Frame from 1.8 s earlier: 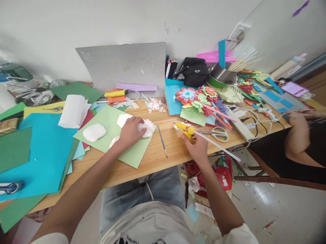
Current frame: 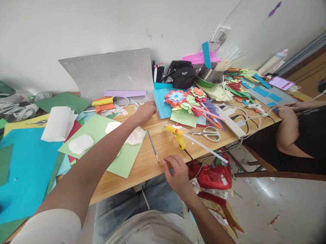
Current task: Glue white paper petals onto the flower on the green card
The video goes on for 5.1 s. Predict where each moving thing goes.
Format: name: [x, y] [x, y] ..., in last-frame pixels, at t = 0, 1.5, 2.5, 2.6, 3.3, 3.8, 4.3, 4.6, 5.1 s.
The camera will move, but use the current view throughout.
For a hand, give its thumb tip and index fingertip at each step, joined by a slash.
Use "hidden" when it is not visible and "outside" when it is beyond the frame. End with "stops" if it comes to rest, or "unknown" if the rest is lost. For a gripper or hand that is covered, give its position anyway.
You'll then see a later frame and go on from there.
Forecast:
thin blue paintbrush: [153, 146] [155, 141] [135, 131] [136, 128] [137, 132] [134, 130] [137, 134] stops
left hand: [153, 113]/[155, 115] [131, 135]/[131, 134] [129, 138]/[128, 133] stops
right hand: [165, 162]/[163, 161] [149, 142]/[146, 141] [135, 132]/[132, 134] [134, 130]/[133, 132] [137, 132]/[136, 133] [134, 131]/[133, 135] [137, 137]/[134, 140] [135, 135]/[133, 138] [136, 134]/[133, 136]

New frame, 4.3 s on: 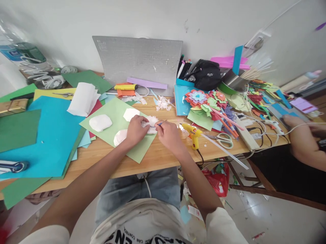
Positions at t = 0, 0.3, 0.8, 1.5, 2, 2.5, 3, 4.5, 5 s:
thin blue paintbrush: [159, 123] [159, 121] [160, 122] [174, 131] [165, 136] [166, 141] stops
left hand: [148, 125]/[148, 123] [148, 125]/[148, 123] [148, 125]/[148, 122] [143, 126]/[145, 123] [148, 134]/[147, 128] [148, 133]/[146, 129] [147, 134]/[147, 128] [146, 163]/[147, 151] [154, 104]/[152, 109]
right hand: [158, 126]/[155, 129] [156, 124]/[153, 126] [158, 123]/[154, 125] [172, 133]/[168, 131] [168, 141]/[162, 135] [158, 131]/[151, 129] [158, 132]/[150, 130] [192, 142]/[201, 138] [190, 138]/[193, 141]

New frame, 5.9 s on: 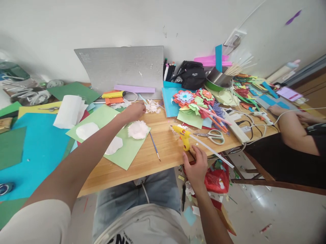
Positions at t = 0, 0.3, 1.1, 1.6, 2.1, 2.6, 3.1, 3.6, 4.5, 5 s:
yellow hot glue gun: [182, 134] [182, 134] [182, 134] [182, 134] [182, 134] [180, 133] [179, 135] [160, 141] [151, 139] [150, 139]
small white paper petal: hidden hidden [138, 141] [135, 151] [129, 136] [130, 137] hidden hidden hidden hidden
left hand: [143, 111]/[144, 113] [139, 108]/[139, 110] [134, 139]/[136, 140] [137, 156]/[138, 155] [128, 137]/[127, 138] [129, 137]/[128, 140] [134, 145]/[137, 146] [134, 138]/[138, 137] [133, 132]/[134, 132] [133, 132]/[134, 132]
right hand: [185, 153]/[191, 145] [181, 164]/[185, 159] [139, 141]/[138, 143] [138, 151]/[137, 152] [186, 162]/[191, 160] [179, 138]/[182, 140] [176, 142]/[176, 140] [161, 148]/[161, 141] [152, 145]/[154, 139] [151, 146]/[153, 138]

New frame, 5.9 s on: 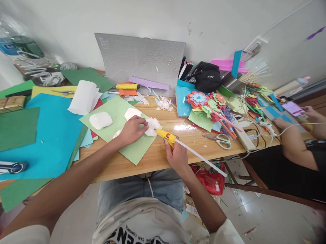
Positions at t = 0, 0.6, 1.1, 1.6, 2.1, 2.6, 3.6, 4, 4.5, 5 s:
yellow hot glue gun: [168, 136] [180, 137] [194, 131] stops
thin blue paintbrush: [167, 143] [167, 143] [167, 143] [167, 143] [167, 136] [189, 157] [170, 135] [168, 133] [166, 134] [170, 136]
right hand: [167, 143]/[167, 137] [180, 143]/[179, 140] [190, 136]/[192, 136] [204, 155]/[203, 155] [173, 142]/[172, 142] [189, 157]/[183, 153] [168, 137]/[164, 135] [166, 135]/[162, 134] [164, 135]/[161, 133] [167, 138]/[163, 135]

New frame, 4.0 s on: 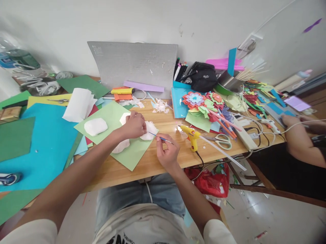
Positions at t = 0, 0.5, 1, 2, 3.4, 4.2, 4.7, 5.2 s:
thin blue paintbrush: [161, 138] [160, 138] [163, 141] [175, 144] [166, 146] [162, 143] stops
right hand: [160, 140]/[156, 138] [159, 139]/[155, 137] [161, 142]/[157, 139] [174, 147]/[171, 140] [166, 148]/[161, 146] [162, 145]/[158, 142] stops

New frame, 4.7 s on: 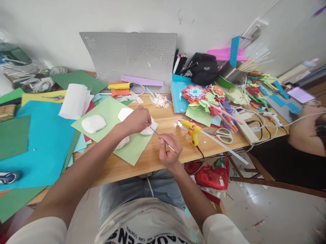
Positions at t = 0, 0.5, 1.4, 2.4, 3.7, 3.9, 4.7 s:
thin blue paintbrush: [162, 139] [161, 139] [161, 139] [162, 139] [169, 138] [169, 139] [168, 124]
left hand: [150, 124]/[150, 127] [150, 125]/[150, 127] [141, 123]/[142, 116] [147, 125]/[144, 117] [157, 107]/[157, 104] [156, 106]/[156, 104] [151, 123]/[151, 124]
right hand: [162, 141]/[157, 138] [161, 140]/[156, 137] [160, 140]/[155, 137] [162, 139]/[157, 137] [168, 139]/[163, 136] [168, 139]/[164, 137] [157, 128]/[158, 124]

